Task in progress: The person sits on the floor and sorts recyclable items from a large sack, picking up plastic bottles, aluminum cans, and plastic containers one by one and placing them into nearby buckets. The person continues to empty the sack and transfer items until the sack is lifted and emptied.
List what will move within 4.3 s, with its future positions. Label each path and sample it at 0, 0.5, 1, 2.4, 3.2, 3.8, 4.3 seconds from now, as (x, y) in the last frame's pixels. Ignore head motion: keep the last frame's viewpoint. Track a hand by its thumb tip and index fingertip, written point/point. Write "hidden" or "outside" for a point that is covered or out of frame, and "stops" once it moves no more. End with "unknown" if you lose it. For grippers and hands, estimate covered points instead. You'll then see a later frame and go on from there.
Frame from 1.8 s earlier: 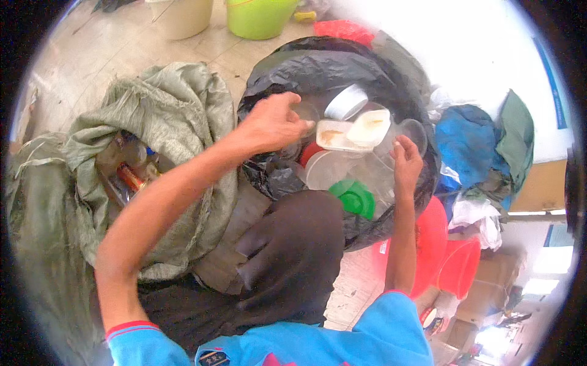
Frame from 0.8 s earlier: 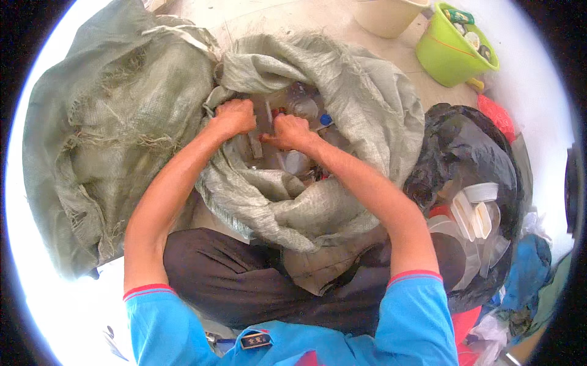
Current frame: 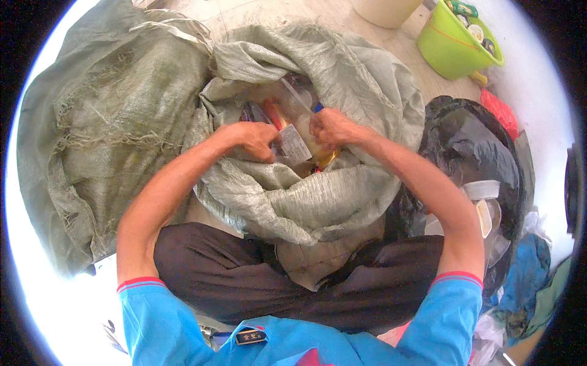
clear plastic food container with white label: (293, 146) (303, 143) (320, 139) (484, 215) (491, 210) stops
clear plastic food tub: (301, 108) (295, 91) (328, 123) (485, 217) (492, 215) stops
red and gold drink can: (275, 114) (275, 114) (275, 114) (298, 129) (344, 93) (478, 27) (458, 5)
left hand: (274, 160)/(275, 148) (295, 150)/(280, 148) (332, 92)/(324, 96) (282, 136)/(289, 122) (351, 90)/(347, 80) (329, 123)/(326, 125) (297, 135)/(292, 135)
right hand: (318, 134)/(321, 136) (316, 118)/(319, 125) (336, 141)/(354, 118) (488, 243)/(482, 242) (341, 135)/(340, 125) (481, 31)/(466, 41) (348, 79)/(345, 85)

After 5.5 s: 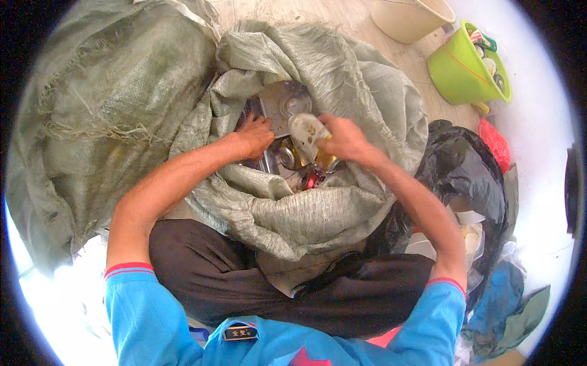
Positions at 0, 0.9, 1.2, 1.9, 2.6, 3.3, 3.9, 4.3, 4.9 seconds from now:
white and yellow beer can: (310, 135) (327, 120) (322, 120) (425, 135) (496, 64) hidden hidden hidden hidden
crushed white and gold beer can: (290, 156) (291, 137) (275, 112) (411, 104) (514, 70) hidden hidden hidden hidden
silver and red cola can: hidden hidden hidden hidden hidden hidden (343, 198) (339, 154) (329, 176)
left hand: (257, 151)/(266, 136) (290, 122)/(289, 116) (293, 95)/(300, 92) (295, 127)/(292, 129) (280, 145)/(276, 146) (283, 191)/(285, 185) (306, 216)/(311, 206) (299, 213)/(306, 201) (308, 212)/(316, 201)
right hand: (320, 144)/(322, 122) (342, 120)/(338, 113) (329, 121)/(324, 110) (436, 132)/(423, 126) (467, 77)/(457, 76) (320, 179)/(327, 160) (342, 209)/(350, 191) (342, 159)/(343, 136) (327, 168)/(336, 153)

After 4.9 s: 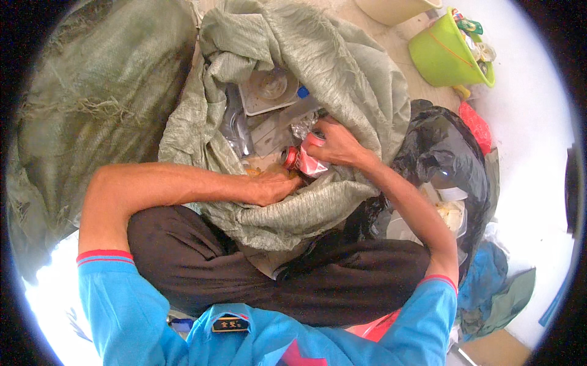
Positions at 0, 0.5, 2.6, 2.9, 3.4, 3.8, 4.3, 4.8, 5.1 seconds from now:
silver and red cola can: (313, 156) (309, 141) (325, 159) (335, 152) (346, 162) (339, 165) (326, 172) (331, 165) (340, 156)
crumpled aluminum foil: (304, 126) (296, 118) (288, 132) (300, 124) (303, 133) (305, 131) (296, 125) (295, 117) (299, 118)
left hand: (291, 193)/(299, 180) (291, 190)/(290, 177) (298, 123)/(298, 122) (295, 136)/(300, 115) (296, 140)/(310, 104) (291, 132)/(300, 119) (284, 127)/(286, 120) (292, 122)/(287, 122) (298, 104)/(296, 117)
right hand: (310, 147)/(319, 132) (301, 123)/(306, 118) (305, 132)/(306, 128) (316, 120)/(319, 123) (320, 129)/(319, 137) (314, 126)/(311, 137) (303, 136)/(305, 131) (305, 125)/(304, 122) (318, 118)/(312, 110)

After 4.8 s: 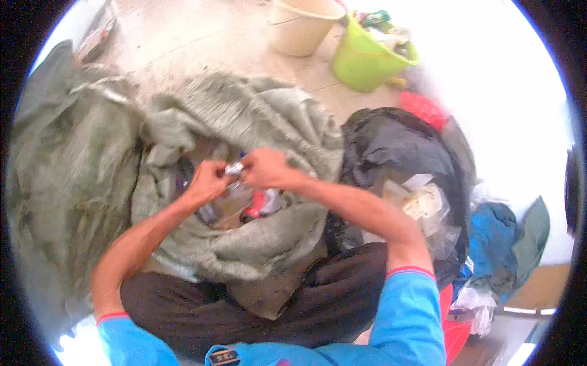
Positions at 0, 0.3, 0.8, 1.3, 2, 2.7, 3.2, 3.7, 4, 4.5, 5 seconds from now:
silver and red cola can: (266, 200) (272, 188) (268, 193) (263, 164) (265, 169) (400, 48) stops
crumpled aluminum foil: (234, 171) (236, 170) (232, 172) (231, 153) (240, 159) (246, 173) (265, 168) (353, 58) (387, 34) hidden hidden
left hand: (234, 177)/(232, 178) (229, 160)/(237, 171) (231, 161)/(237, 169) (222, 148)/(232, 154) (233, 153)/(244, 157) (242, 166)/(246, 172) (262, 167)/(265, 169) (249, 171)/(253, 178) (252, 189)/(252, 192) (265, 224)/(264, 217) (254, 248)/(256, 241)
right hand: (245, 175)/(245, 173) (251, 165)/(247, 161) (247, 166)/(245, 162) (250, 140)/(254, 138) (268, 146)/(270, 155) (413, 50)/(404, 55) (265, 171)/(263, 151) (356, 55)/(351, 58) (377, 40)/(373, 42) (257, 177)/(259, 174) (275, 222)/(275, 207)

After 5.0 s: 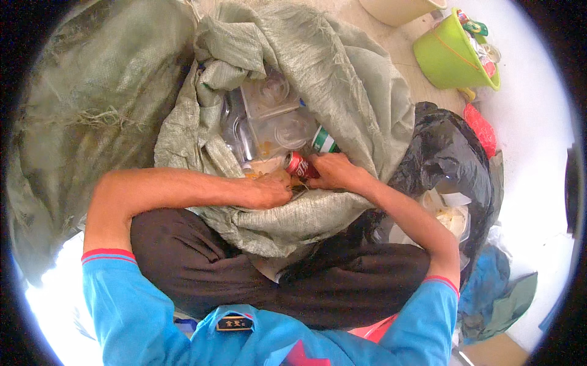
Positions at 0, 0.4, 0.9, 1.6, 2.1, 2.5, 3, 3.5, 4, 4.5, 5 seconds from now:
red cola can: (301, 167) (299, 154) outside hidden hidden hidden hidden hidden hidden hidden hidden
clear rectangular plastic tray: hidden hidden hidden hidden (294, 193) (304, 172) (317, 153) (491, 200) (464, 237) (459, 264) (459, 264)
plastic bottle with orange label: hidden hidden hidden hidden (248, 167) (248, 167) (248, 167) (264, 166) (280, 164) (293, 111) hidden
left hand: (281, 202)/(284, 194) (279, 198)/(287, 194) (278, 197)/(286, 194) (273, 197)/(277, 190) (264, 204)/(269, 198) (263, 202)/(268, 194) (277, 203)/(288, 191) (280, 173)/(297, 148) (280, 186)/(276, 140) (275, 110)/(275, 36) unknown
right hand: (312, 183)/(318, 166) (302, 171)/(309, 154) outside (321, 203)/(314, 190) (307, 203)/(316, 188) (322, 158)/(332, 157) (339, 163)/(342, 162) (489, 220)/(484, 214) (455, 242)/(458, 248) (416, 171)/(417, 154) (235, 134)/(247, 130)

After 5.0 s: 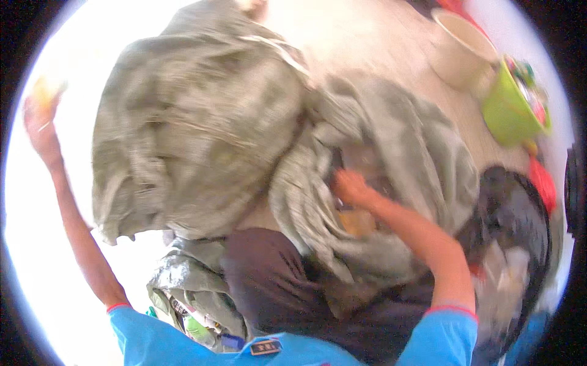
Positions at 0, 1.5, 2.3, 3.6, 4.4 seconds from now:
large clear bottle with blue and red label: hidden (341, 199) (320, 199) (211, 115) hidden
large clear water bottle with red lettering: hidden (370, 197) (359, 209) (434, 118) outside
right hand: (333, 189)/(342, 187) (344, 221)/(350, 207) (350, 226)/(360, 198) (488, 162)/(458, 131) outside

